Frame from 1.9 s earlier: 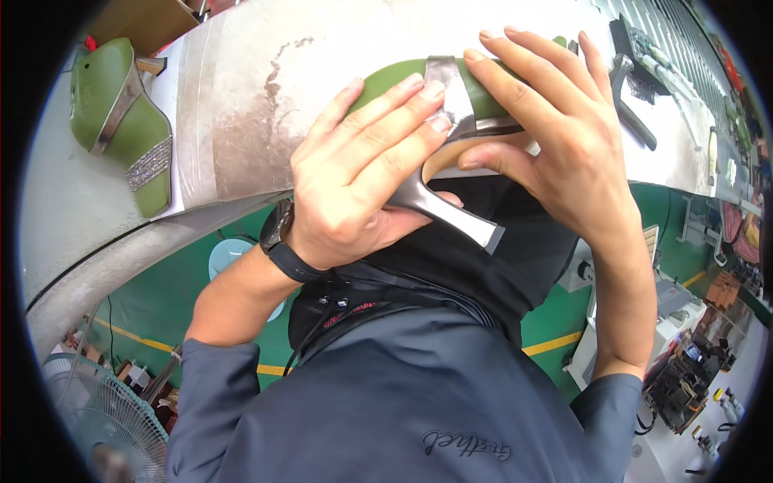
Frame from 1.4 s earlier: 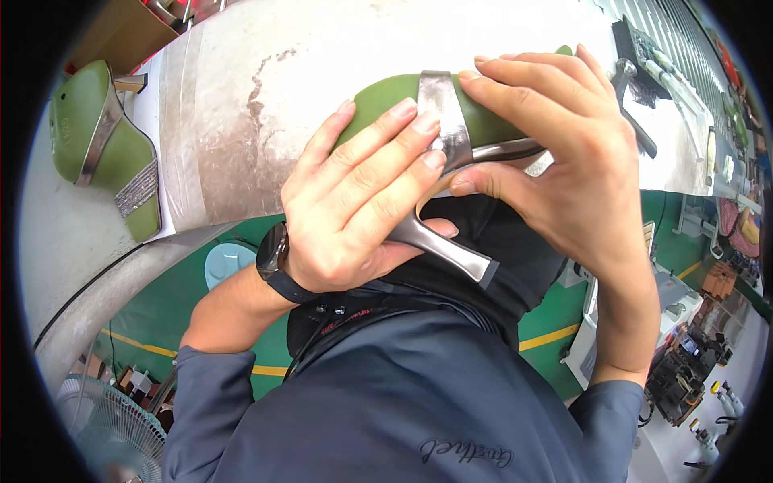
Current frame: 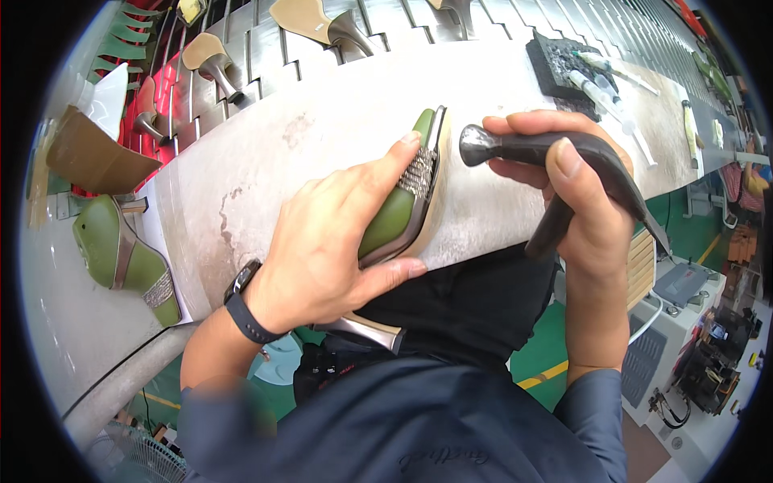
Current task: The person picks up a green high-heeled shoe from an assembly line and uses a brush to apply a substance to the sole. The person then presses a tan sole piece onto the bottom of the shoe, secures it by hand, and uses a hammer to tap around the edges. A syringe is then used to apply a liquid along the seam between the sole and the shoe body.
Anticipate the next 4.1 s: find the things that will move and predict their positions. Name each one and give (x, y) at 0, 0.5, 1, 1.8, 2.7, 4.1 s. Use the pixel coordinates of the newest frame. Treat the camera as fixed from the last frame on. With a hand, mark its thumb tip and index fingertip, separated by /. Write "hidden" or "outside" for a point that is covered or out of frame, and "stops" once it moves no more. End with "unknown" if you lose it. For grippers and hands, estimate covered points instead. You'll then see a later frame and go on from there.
green high-heeled shoe with silver straps: (377, 229) (383, 223) (383, 218) (381, 229) (370, 233) (410, 226)
black cobbler's hammer: (574, 163) (538, 155) (534, 171) (514, 273) (420, 348) (542, 152)
left hand: (406, 263)/(412, 133) (403, 275)/(417, 142) (406, 283)/(416, 145) (405, 285)/(416, 139) (382, 207)/(380, 174) (424, 262)/(402, 181)
right hand: (544, 139)/(518, 116) (493, 179)/(476, 147) (491, 193)/(489, 158) (464, 265)/(458, 220) (396, 313)/(396, 285) (499, 183)/(489, 152)

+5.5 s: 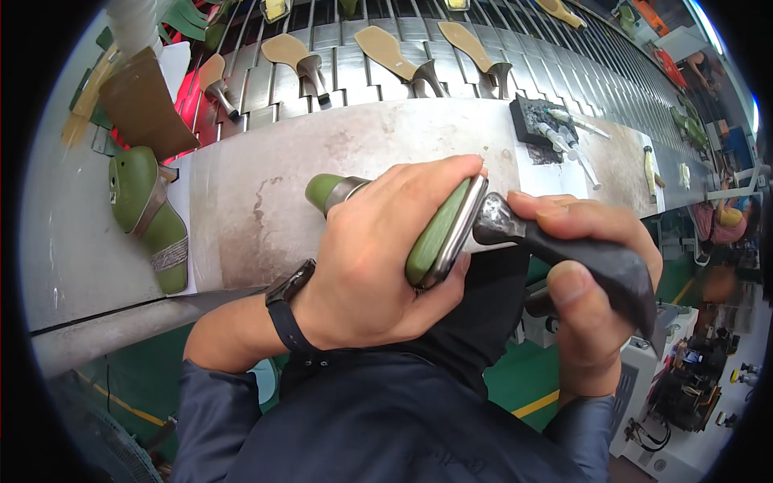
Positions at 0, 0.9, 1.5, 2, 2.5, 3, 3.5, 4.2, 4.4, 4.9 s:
green high-heeled shoe with silver straps: (417, 229) (343, 216) (341, 214) (339, 214) (342, 209) (342, 218) (351, 224) (345, 209) (349, 205) (352, 206)
black cobbler's hammer: (592, 260) (465, 292) (468, 237) (460, 314) (464, 265) (441, 165) (421, 150) (443, 148) (462, 178) (471, 188)
clear syringe with green needle hub: (560, 142) (560, 142) (560, 142) (560, 142) (560, 142) (560, 142) (560, 142) (560, 142) (560, 142) (514, 170)
left hand: (442, 243)/(470, 151) (381, 268)/(372, 237) (389, 266)/(376, 241) (375, 263)/(375, 245) (376, 267)/(376, 250) (385, 284)/(384, 263) (396, 297)/(390, 270) (384, 276)/(390, 252) (389, 258)/(409, 244) (339, 108)/(381, 130)
right hand: (566, 281)/(552, 204) (432, 289)/(425, 269) (428, 250)/(416, 224) (408, 310)/(404, 278) (430, 270)/(426, 242) (399, 167)/(396, 177) (376, 159)/(385, 171) (390, 173)/(396, 179) (477, 187)/(469, 154) (553, 134)/(546, 123)

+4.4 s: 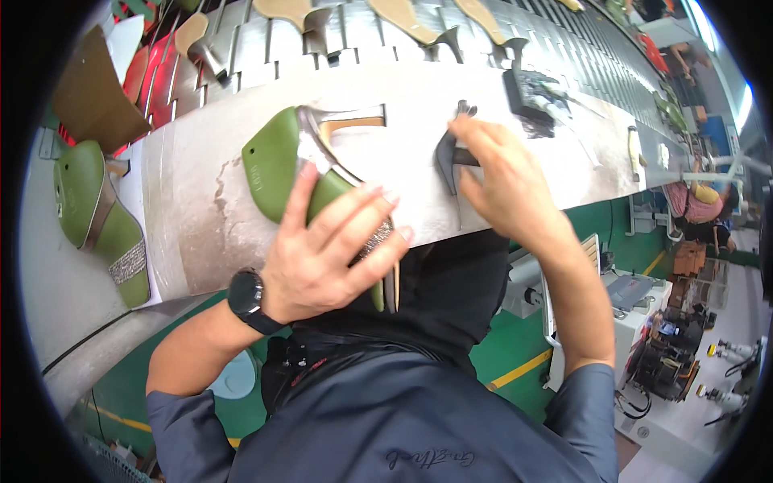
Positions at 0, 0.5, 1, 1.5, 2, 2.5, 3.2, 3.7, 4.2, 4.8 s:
green high-heeled shoe with silver straps: (324, 187) (327, 187) (332, 205) (325, 203) (323, 205) (323, 205) (322, 205) (325, 202) (318, 207) (323, 235)
clear syringe with green needle hub: (550, 106) (512, 136) (421, 210) (406, 187) (407, 193) (408, 196) (408, 169) (461, 170) (547, 107) (537, 104)
left hand: (372, 245)/(399, 231) (311, 71)/(358, 97) (336, 91)/(379, 118) (341, 110)/(372, 120) (338, 111)/(369, 118) (337, 116)/(368, 120) (339, 115)/(370, 119) (336, 112)/(366, 116) (309, 107)/(356, 115) (336, 156)/(387, 153)
right hand: (469, 162)/(462, 125) (553, 109)/(542, 95) (421, 349)/(403, 252) (424, 322)/(396, 225) (435, 316)/(414, 248) (448, 323)/(419, 253) (518, 255)/(431, 203) (595, 255)/(485, 199) (572, 102)/(561, 96) (369, 155)/(346, 105)

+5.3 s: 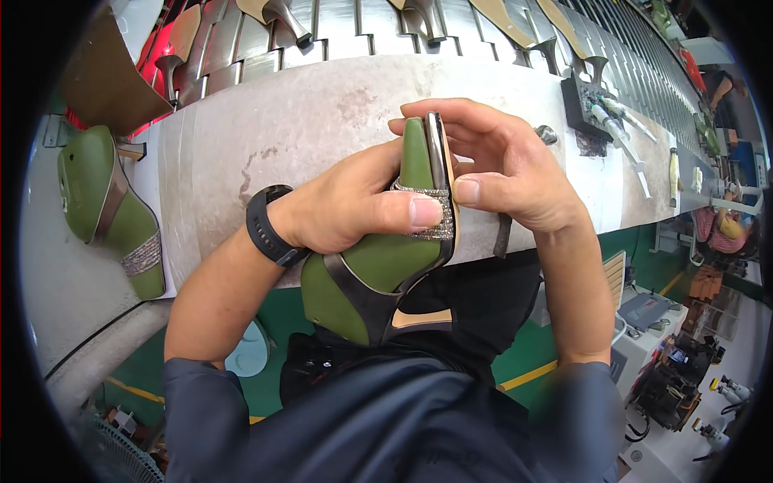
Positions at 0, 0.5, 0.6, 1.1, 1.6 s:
green high-heeled shoe with silver straps: (389, 251) (384, 255) (384, 253) (384, 247) (403, 166)
left hand: (443, 208)/(458, 163) (440, 202)/(458, 169) (439, 204)/(455, 165) (433, 197)/(451, 164) (291, 150)/(340, 151)
right hand: (456, 187)/(411, 107) (436, 184)/(411, 125) (439, 182)/(412, 123) (436, 182)/(413, 127) (447, 240)/(469, 170)

